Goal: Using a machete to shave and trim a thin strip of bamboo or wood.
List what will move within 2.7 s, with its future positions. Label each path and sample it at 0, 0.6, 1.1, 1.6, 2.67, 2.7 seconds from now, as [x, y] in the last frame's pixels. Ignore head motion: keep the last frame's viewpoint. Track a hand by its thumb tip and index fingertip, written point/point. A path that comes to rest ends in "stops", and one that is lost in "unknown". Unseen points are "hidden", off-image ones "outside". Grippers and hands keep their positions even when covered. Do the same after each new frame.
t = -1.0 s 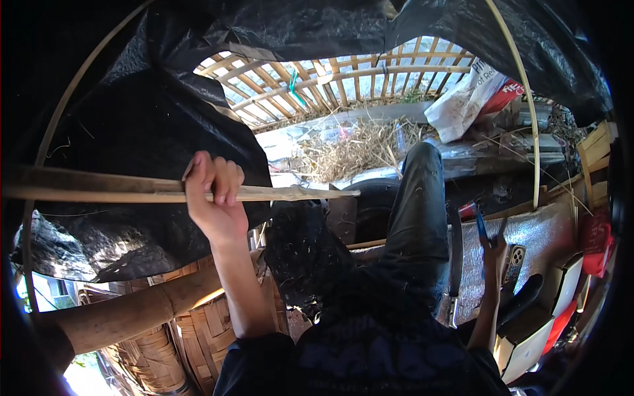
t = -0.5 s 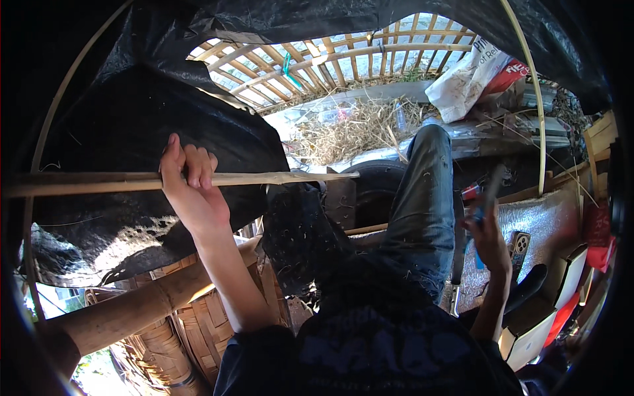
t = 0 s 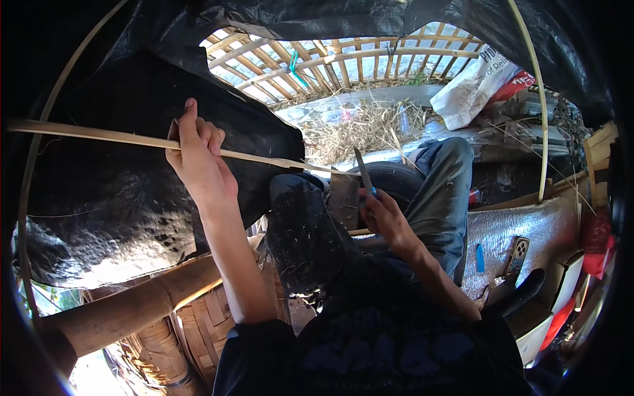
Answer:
long thin bamboo strip: [183, 147] [212, 180] [218, 200] [211, 216] [218, 215] [219, 215]
blue-handled knife: [367, 180] [340, 187] [362, 180] [300, 212] [316, 201] [324, 201]
left hand: [190, 102]/[194, 137] [170, 141]/[185, 175] [155, 185]/[170, 212] [152, 197]/[172, 224] [152, 201]/[176, 220] [153, 200]/[177, 219]
right hand: [373, 200]/[364, 195] [347, 201]/[350, 198] [361, 196]/[365, 195] [304, 229]/[312, 225] [333, 218]/[337, 213] [333, 221]/[336, 217]

